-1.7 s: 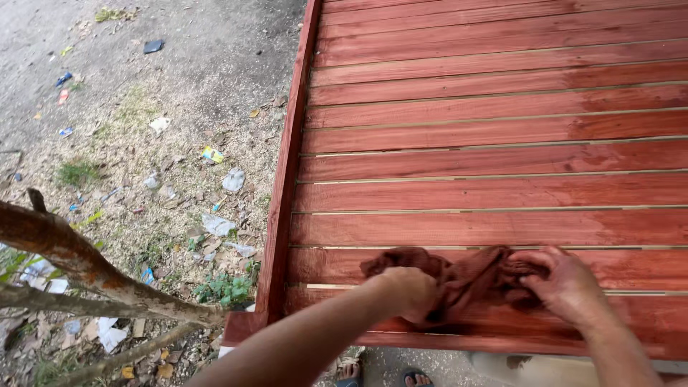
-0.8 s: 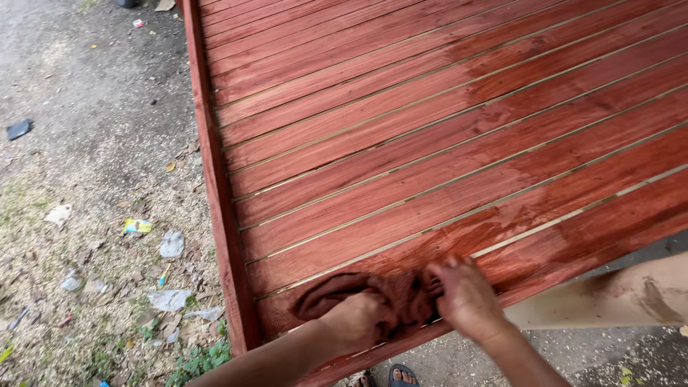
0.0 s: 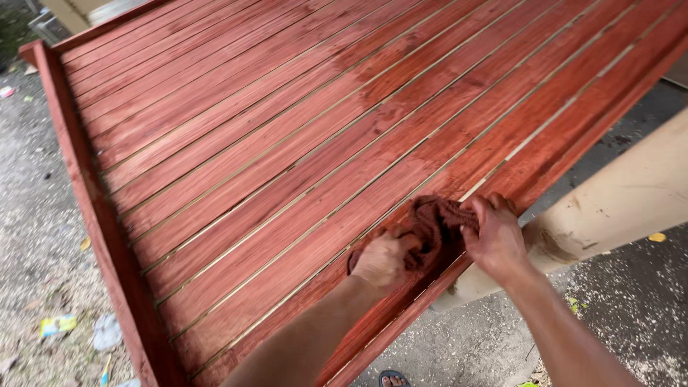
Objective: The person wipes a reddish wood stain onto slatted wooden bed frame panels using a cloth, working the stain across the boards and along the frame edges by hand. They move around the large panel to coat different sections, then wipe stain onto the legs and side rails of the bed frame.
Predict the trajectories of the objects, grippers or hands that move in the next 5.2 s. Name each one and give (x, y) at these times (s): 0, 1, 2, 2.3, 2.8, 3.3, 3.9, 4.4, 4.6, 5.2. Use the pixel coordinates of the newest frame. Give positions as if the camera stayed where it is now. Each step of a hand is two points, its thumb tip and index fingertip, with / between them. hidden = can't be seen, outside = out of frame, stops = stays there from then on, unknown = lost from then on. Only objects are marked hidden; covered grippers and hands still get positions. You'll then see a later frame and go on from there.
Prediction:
red-brown stain-soaked cloth: (428, 230) (520, 225) (374, 373) outside outside (379, 377) outside (409, 335) (442, 301) (483, 263)
left hand: (401, 261)/(418, 242) (508, 230)/(519, 224) outside outside outside (345, 365)/(374, 370) (323, 385)/outside (357, 355)/(384, 354) (395, 320)/(425, 308) (446, 268)/(463, 264)
right hand: (465, 226)/(467, 203) (515, 243)/(502, 231) (371, 369)/(383, 346) outside/(339, 383) outside (355, 362)/(365, 358) outside/(343, 374) (420, 331)/(424, 320) (448, 298)/(442, 286) (490, 264)/(479, 263)

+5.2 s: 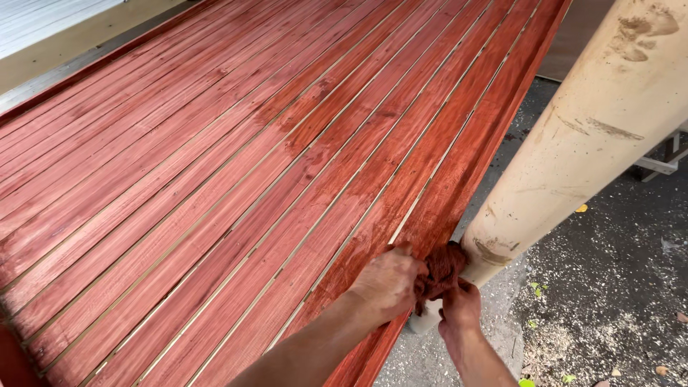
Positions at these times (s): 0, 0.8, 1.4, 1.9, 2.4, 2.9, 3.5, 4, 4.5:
red-brown stain-soaked cloth: (441, 271) (440, 247) (427, 252) (448, 226) (437, 253) (439, 265) (473, 204) (448, 241) (381, 343)
left hand: (408, 285)/(422, 277) (410, 263)/(435, 248) (397, 252)/(412, 231) (463, 199)/(477, 187) (440, 223)/(445, 212) (443, 239)/(450, 223) (479, 174)/(484, 159) (453, 208)/(459, 203) (344, 329)/(371, 326)
right hand: (449, 270)/(439, 271) (429, 249)/(435, 233) (451, 264)/(435, 252) (442, 267)/(429, 257) (438, 269)/(423, 261) (417, 306)/(408, 295) (437, 272)/(419, 258) (428, 262)/(408, 254) (373, 353)/(358, 342)

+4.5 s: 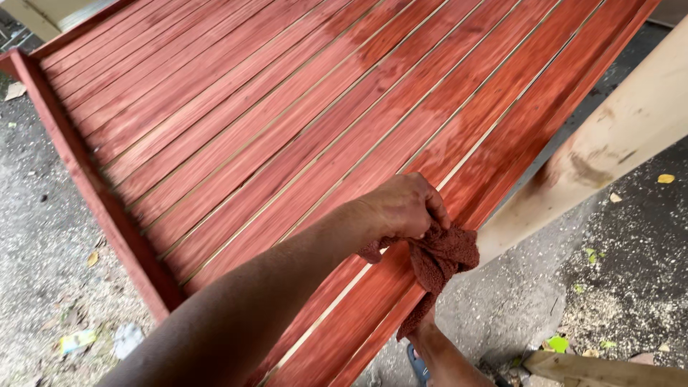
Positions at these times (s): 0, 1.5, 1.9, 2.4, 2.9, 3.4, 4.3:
red-brown stain-soaked cloth: (439, 258) (293, 315) (287, 185) (274, 174) (275, 179) (271, 249) (261, 298)
left hand: (415, 227)/(441, 228) (175, 317)/(207, 284) (261, 90)/(277, 89) (226, 62)/(234, 67) (193, 82)/(225, 82) (188, 252)/(172, 240) (264, 221)/(260, 205)
right hand: (422, 274)/(406, 265) (412, 320)/(421, 324) (326, 242)/(320, 209) (303, 217)/(285, 215) (313, 147)/(241, 181) (272, 256)/(269, 251) (289, 307)/(252, 304)

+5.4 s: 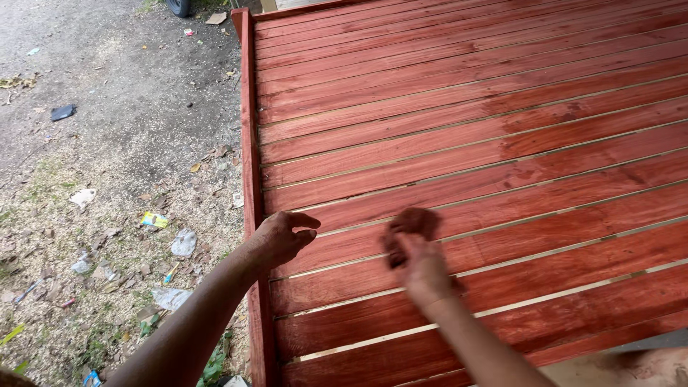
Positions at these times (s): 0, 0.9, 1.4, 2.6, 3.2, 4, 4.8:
red-brown stain-soaked cloth: (409, 232) (434, 208) (533, 171) (399, 177) (530, 146) (279, 178) (290, 233)
left hand: (315, 233)/(318, 225) (304, 229)/(301, 212) (294, 228)/(286, 203) (272, 234)/(256, 211) (267, 235)/(255, 212) (274, 231)/(257, 209) (266, 221)/(251, 202)
right hand: (402, 272)/(403, 238) (453, 232)/(442, 204) (525, 192)/(536, 172) (420, 193)/(405, 172) (520, 150)/(528, 136) (275, 186)/(277, 166) (284, 264)/(278, 258)

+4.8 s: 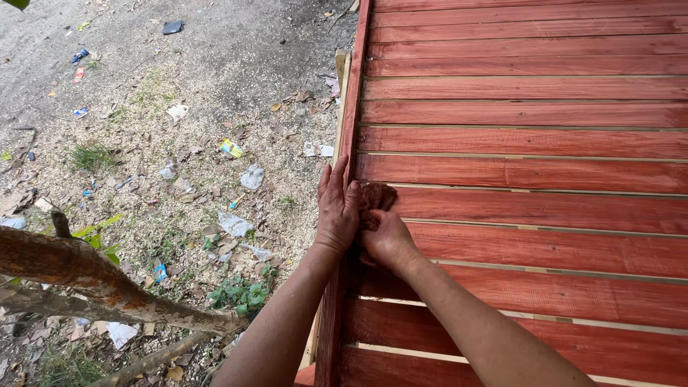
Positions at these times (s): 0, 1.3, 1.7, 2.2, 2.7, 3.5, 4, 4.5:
red-brown stain-soaked cloth: (374, 202) (392, 297) (372, 226) (553, 230) (629, 258) (465, 261) (646, 267) (498, 244)
left hand: (355, 184)/(343, 159) (355, 177)/(345, 156) (349, 181)/(344, 161) (354, 189)/(348, 167) (357, 187)/(350, 165) (357, 190)/(353, 171) stops
right hand: (361, 233)/(355, 225) (418, 303)/(398, 277) (361, 267)/(352, 234) (567, 260)/(564, 228) (619, 283)/(633, 256) (482, 301)/(471, 267) (612, 292)/(680, 262) (480, 282)/(495, 243)

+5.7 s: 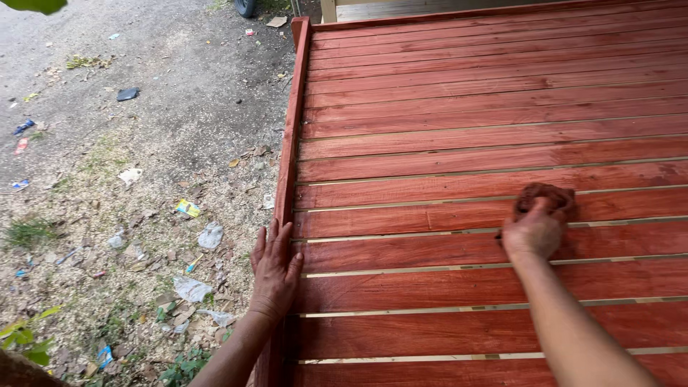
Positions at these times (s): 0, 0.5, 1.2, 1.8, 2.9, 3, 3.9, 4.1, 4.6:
red-brown stain-soaked cloth: (542, 206) (310, 189) (492, 167) (573, 187) (348, 168) (375, 164) (503, 146) (442, 146) (317, 152)
left hand: (300, 253)/(286, 223) (303, 258)/(294, 230) (349, 245)/(338, 217) (362, 238)/(356, 209) (318, 225)/(310, 196) (332, 221)/(322, 193) (369, 223)/(365, 190) (354, 224)/(349, 192) (277, 244)/(270, 213)
right hand: (510, 215)/(541, 201) (302, 223)/(296, 196) (496, 193)/(498, 170) (553, 205)/(571, 184) (370, 180)/(350, 171) (395, 178)/(378, 166) (496, 164)/(499, 149) (433, 164)/(436, 151) (314, 172)/(311, 162)

